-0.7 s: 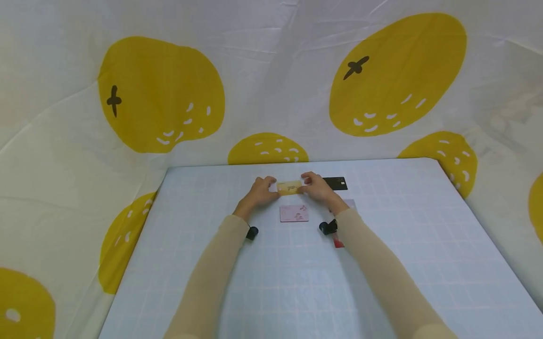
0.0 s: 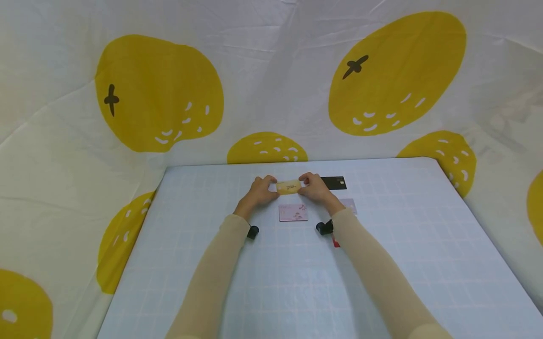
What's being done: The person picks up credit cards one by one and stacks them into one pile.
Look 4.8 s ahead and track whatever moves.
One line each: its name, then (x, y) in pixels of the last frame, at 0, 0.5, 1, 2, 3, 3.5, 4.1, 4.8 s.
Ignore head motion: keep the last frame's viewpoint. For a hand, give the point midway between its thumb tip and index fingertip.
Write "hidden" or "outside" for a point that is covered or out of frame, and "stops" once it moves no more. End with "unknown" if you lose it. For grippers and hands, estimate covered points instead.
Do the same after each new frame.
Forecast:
gold card: (289, 187) (289, 187) (289, 187) (289, 187) (291, 194) (293, 205) (293, 209) (293, 212)
left hand: (276, 189) (276, 188) (276, 188) (276, 186) (277, 190) (277, 202) (279, 206) (280, 207)
right hand: (299, 186) (299, 186) (299, 185) (300, 182) (306, 189) (307, 200) (307, 205) (306, 206)

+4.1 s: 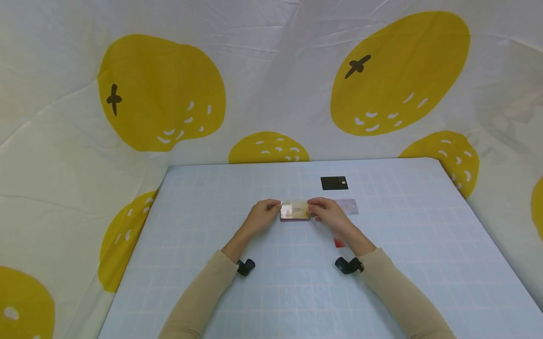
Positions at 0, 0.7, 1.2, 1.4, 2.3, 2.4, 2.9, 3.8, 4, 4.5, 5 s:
left hand: (280, 205) (281, 207) (281, 208) (281, 208) (281, 208) (281, 208) (284, 201) (318, 178) (321, 177) (322, 183) (323, 182)
right hand: (309, 205) (307, 206) (306, 206) (306, 207) (306, 207) (306, 207) (311, 202) (346, 175) (344, 176) (345, 181) (346, 181)

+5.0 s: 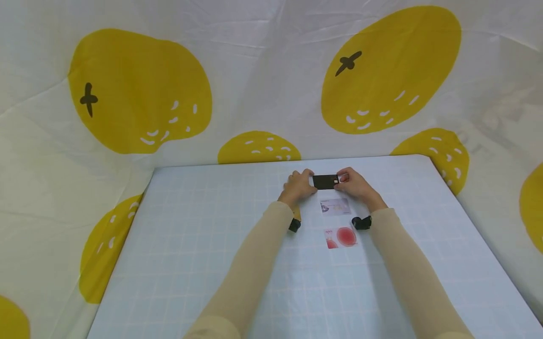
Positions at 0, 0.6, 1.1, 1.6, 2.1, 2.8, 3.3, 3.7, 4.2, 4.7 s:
black card: (326, 182) (326, 182) (326, 181) (324, 180) (313, 182) (293, 198) (287, 209) (285, 212) stops
left hand: (314, 182) (314, 181) (313, 180) (310, 176) (299, 177) (277, 195) (271, 205) (271, 209) stops
right hand: (338, 181) (338, 179) (340, 177) (339, 176) (329, 176) (310, 191) (303, 202) (300, 206) stops

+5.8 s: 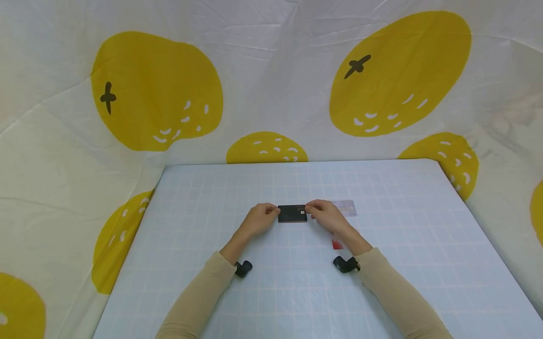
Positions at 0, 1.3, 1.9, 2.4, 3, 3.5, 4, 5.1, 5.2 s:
pale lavender card: (344, 208) (344, 208) (345, 208) (343, 209) (343, 209) (343, 209) (342, 207) (303, 205) (300, 206)
left hand: (278, 210) (323, 203) (331, 203) (330, 200) (328, 198) (326, 197) (323, 194) (283, 193) (280, 193)
right hand: (305, 208) (346, 199) (358, 201) (357, 200) (357, 199) (358, 198) (358, 195) (321, 196) (319, 197)

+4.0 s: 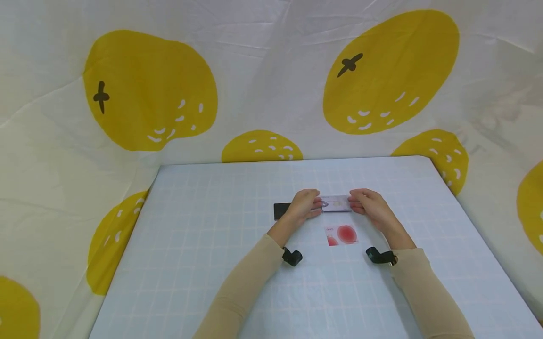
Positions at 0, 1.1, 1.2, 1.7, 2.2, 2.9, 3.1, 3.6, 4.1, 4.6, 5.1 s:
pale lavender card: (336, 203) (299, 202) (296, 202) (288, 207) stops
left hand: (318, 192) (278, 191) (276, 191) (269, 196) (269, 199) (270, 201) (270, 201) (271, 202) (270, 203) (295, 218) (321, 227)
right hand: (352, 192) (316, 193) (314, 194) (306, 199) (303, 200) (303, 202) (302, 202) (302, 203) (306, 202) (324, 208) (350, 214)

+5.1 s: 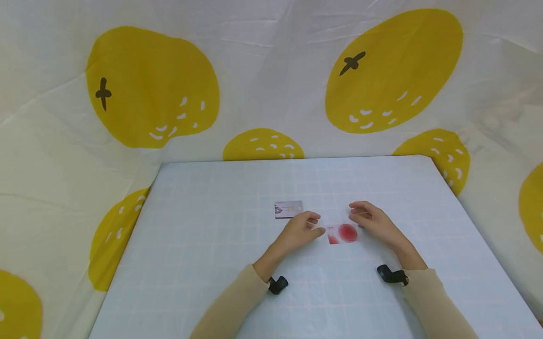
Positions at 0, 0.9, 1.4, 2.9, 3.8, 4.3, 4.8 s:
left hand: (322, 226) (331, 236) (331, 237) (330, 235) (327, 235) (329, 229) (328, 225)
right hand: (351, 213) (354, 232) (355, 234) (355, 233) (356, 227) (357, 221) (355, 218)

